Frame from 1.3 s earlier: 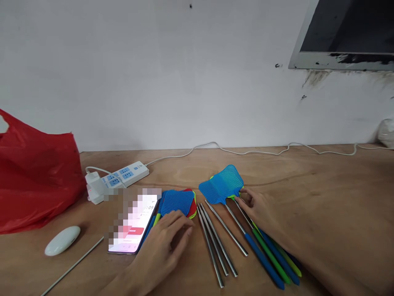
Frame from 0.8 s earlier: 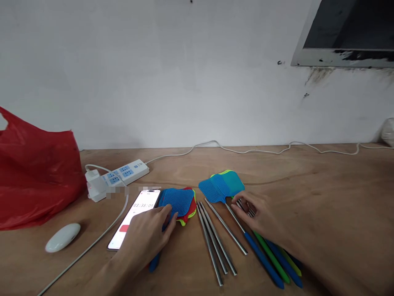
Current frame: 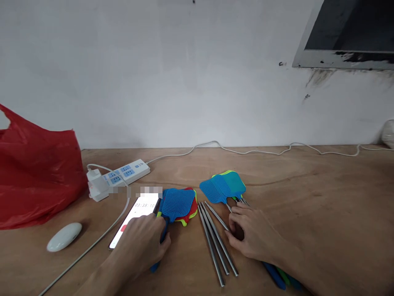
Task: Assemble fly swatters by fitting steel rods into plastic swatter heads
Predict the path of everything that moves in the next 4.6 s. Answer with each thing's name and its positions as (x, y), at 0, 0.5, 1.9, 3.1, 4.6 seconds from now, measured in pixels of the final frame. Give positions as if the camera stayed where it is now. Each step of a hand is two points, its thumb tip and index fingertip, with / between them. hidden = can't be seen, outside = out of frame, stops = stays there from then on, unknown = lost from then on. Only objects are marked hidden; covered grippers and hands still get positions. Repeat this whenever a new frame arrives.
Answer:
blue handle grip: (161, 244) (168, 263) (186, 240) (238, 245) (273, 251)
steel rod: (226, 227) (233, 213) (234, 209) (246, 200) (242, 206)
blue mesh swatter head: (178, 202) (178, 202) (178, 202) (180, 209) (196, 211)
left hand: (165, 230)/(156, 240) (177, 250)/(168, 265) (195, 236)/(193, 238) (181, 224)/(185, 208) (187, 214)/(182, 219)
right hand: (230, 231)/(236, 235) (236, 217)/(243, 223) (238, 199)/(235, 207) (244, 192)/(241, 207) (240, 195)/(232, 214)

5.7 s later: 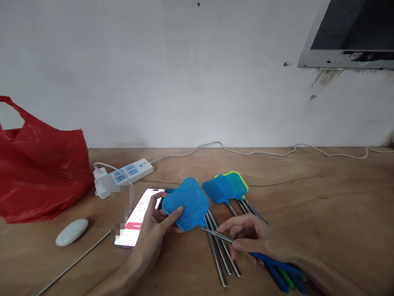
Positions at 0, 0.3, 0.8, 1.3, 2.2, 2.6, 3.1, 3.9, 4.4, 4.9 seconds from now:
blue handle grip: (277, 264) (276, 260) (277, 257) (277, 255) (278, 259) (254, 264) (192, 244) (185, 245) (183, 240) (162, 251)
steel rod: (227, 239) (228, 234) (229, 231) (230, 225) (233, 228) (244, 213) (225, 220) (217, 223) (216, 217) (215, 222)
blue mesh swatter head: (186, 204) (184, 204) (184, 204) (182, 202) (189, 203) (234, 169) (265, 195) (256, 196) (258, 191) (276, 190)
left hand: (183, 206)/(170, 195) (184, 206)/(170, 194) (184, 206)/(171, 194) (186, 209)/(172, 191) (191, 212)/(177, 185) (187, 207)/(190, 205) (207, 240)/(208, 245) (205, 238)/(202, 247) (204, 230)/(199, 240) (184, 247)/(185, 252)
right hand: (230, 244)/(215, 233) (231, 238)/(218, 228) (233, 236)/(220, 226) (233, 230)/(220, 220) (230, 229)/(219, 224) (241, 197)/(237, 202) (242, 201)/(226, 202) (235, 205)/(226, 215) (239, 197)/(228, 208) (254, 194)/(243, 202)

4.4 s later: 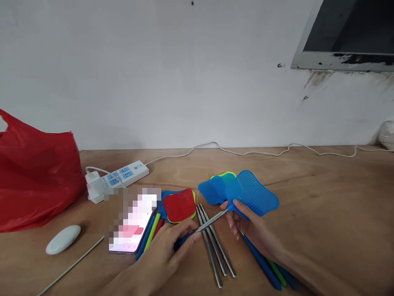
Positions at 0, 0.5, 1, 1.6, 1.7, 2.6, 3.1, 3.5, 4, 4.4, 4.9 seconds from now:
blue handle grip: (179, 244) (157, 257) (167, 250) (183, 254) (182, 254) (162, 215) (163, 216) (144, 205) (156, 206) (157, 208) (154, 206)
steel rod: (212, 220) (210, 226) (211, 224) (211, 230) (213, 231) (263, 261) (245, 263) (249, 247) (235, 232) (238, 233) (237, 243)
blue mesh swatter head: (252, 195) (269, 193) (267, 198) (254, 203) (255, 203) (205, 202) (194, 219) (175, 204) (183, 209) (184, 209) (182, 205)
left hand: (199, 234)/(195, 244) (180, 252)/(181, 256) (186, 245)/(192, 243) (200, 249)/(201, 257) (203, 250)/(201, 260) (177, 205)/(179, 205) (184, 208)/(182, 210) (166, 192)/(161, 193) (178, 196)/(176, 201) (178, 198)/(179, 200) (174, 196)/(173, 199)
right hand: (234, 201)/(223, 211) (249, 198)/(237, 204) (256, 199)/(250, 216) (221, 219)/(215, 225) (219, 221)/(215, 226) (226, 223)/(230, 245) (217, 242)/(224, 263) (235, 233)/(236, 252) (217, 212)/(211, 200) (218, 208)/(212, 212) (209, 221)/(204, 234)

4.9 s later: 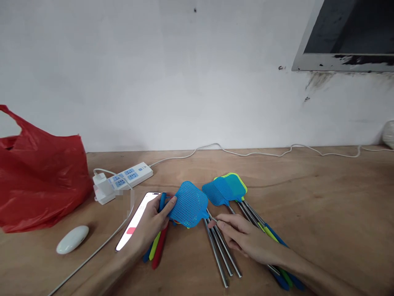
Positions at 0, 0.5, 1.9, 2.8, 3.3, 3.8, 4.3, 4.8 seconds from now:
blue handle grip: (161, 206) (160, 206) (159, 206) (168, 215) (179, 236) (183, 248) (185, 252) (286, 266)
steel rod: (243, 243) (237, 234) (240, 241) (251, 250) (222, 217) (217, 219) (215, 225) (257, 220)
blue mesh swatter head: (188, 205) (186, 203) (185, 203) (193, 207) (258, 176) (258, 180) (255, 190) (224, 177)
left hand: (180, 196)/(178, 200) (178, 195)/(176, 197) (179, 194)/(174, 200) (185, 205)/(185, 203) (196, 235)/(202, 242) (205, 243)/(204, 253) (208, 249)/(211, 240) (174, 217)/(164, 230)
right hand: (215, 220)/(210, 233) (224, 221)/(213, 202) (217, 228)/(213, 221) (219, 229)/(214, 219) (242, 194)/(241, 196) (236, 201)/(231, 202) (230, 215)/(223, 215) (237, 190)/(237, 199)

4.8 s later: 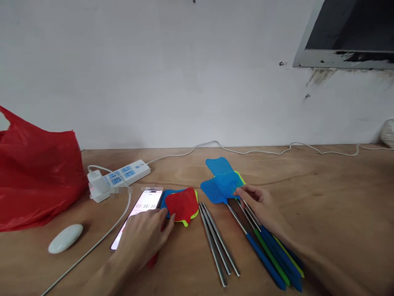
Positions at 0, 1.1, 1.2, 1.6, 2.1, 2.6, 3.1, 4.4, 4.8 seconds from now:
blue mesh swatter head: (223, 174) (227, 184) stops
red handle grip: (158, 249) (175, 253) (179, 251) (184, 245) (189, 244) (191, 243) (195, 247) (247, 227) (237, 225)
steel rod: (221, 239) (221, 239) (223, 237) (228, 232) (237, 208) (235, 209) (232, 223) (256, 184) (239, 189)
red mesh swatter head: (182, 204) (182, 204) (182, 204) (182, 204) (182, 204) (182, 204) (182, 204) (184, 204) (189, 212)
left hand: (171, 215)/(161, 229) (182, 240)/(170, 254) (186, 243)/(175, 257) (193, 242)/(187, 250) (197, 244)/(191, 248) (198, 245)/(192, 247) (202, 250)/(192, 251) (185, 224)/(186, 206) (188, 228)/(189, 215)
right hand: (235, 188)/(236, 197) (224, 240)/(227, 238) (226, 240)/(228, 239) (230, 233)/(234, 235) (232, 203)/(228, 211) (230, 203)/(234, 209) (221, 229)/(219, 226) (250, 186)/(248, 202) (231, 204)/(234, 214)

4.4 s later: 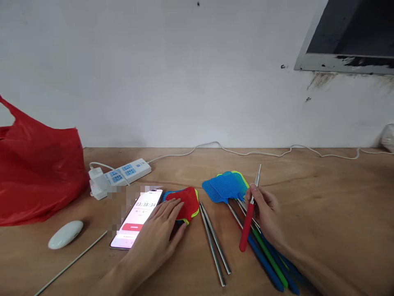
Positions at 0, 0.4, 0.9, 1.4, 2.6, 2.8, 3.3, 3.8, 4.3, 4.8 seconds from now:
red handle grip: (246, 227) (237, 224) (236, 223) (236, 224) (267, 253) (268, 253) (262, 254) (263, 254) (263, 259) (264, 259)
steel rod: (256, 183) (239, 188) (238, 186) (237, 187) (219, 229) (220, 228) (217, 226) (217, 222) (219, 227) (222, 219)
red mesh swatter head: (183, 203) (188, 211) (188, 210) (186, 212) (182, 206) (181, 205) (179, 205) (177, 198) (180, 201) (188, 187)
left hand: (184, 223)/(186, 205) (187, 227)/(188, 214) (189, 225)/(183, 209) (189, 228)/(180, 209) (188, 218)/(178, 194) (188, 217)/(178, 193) (186, 214)/(176, 193) (170, 196)/(168, 181) (172, 201)/(168, 181) (172, 200)/(166, 180)
right hand: (250, 186)/(247, 202) (231, 203)/(233, 214) (231, 202)/(231, 212) (231, 202)/(231, 211) (221, 229)/(212, 235) (222, 228)/(213, 234) (218, 230)/(215, 233) (217, 225)/(211, 230) (217, 229)/(206, 231) (218, 218)/(214, 222)

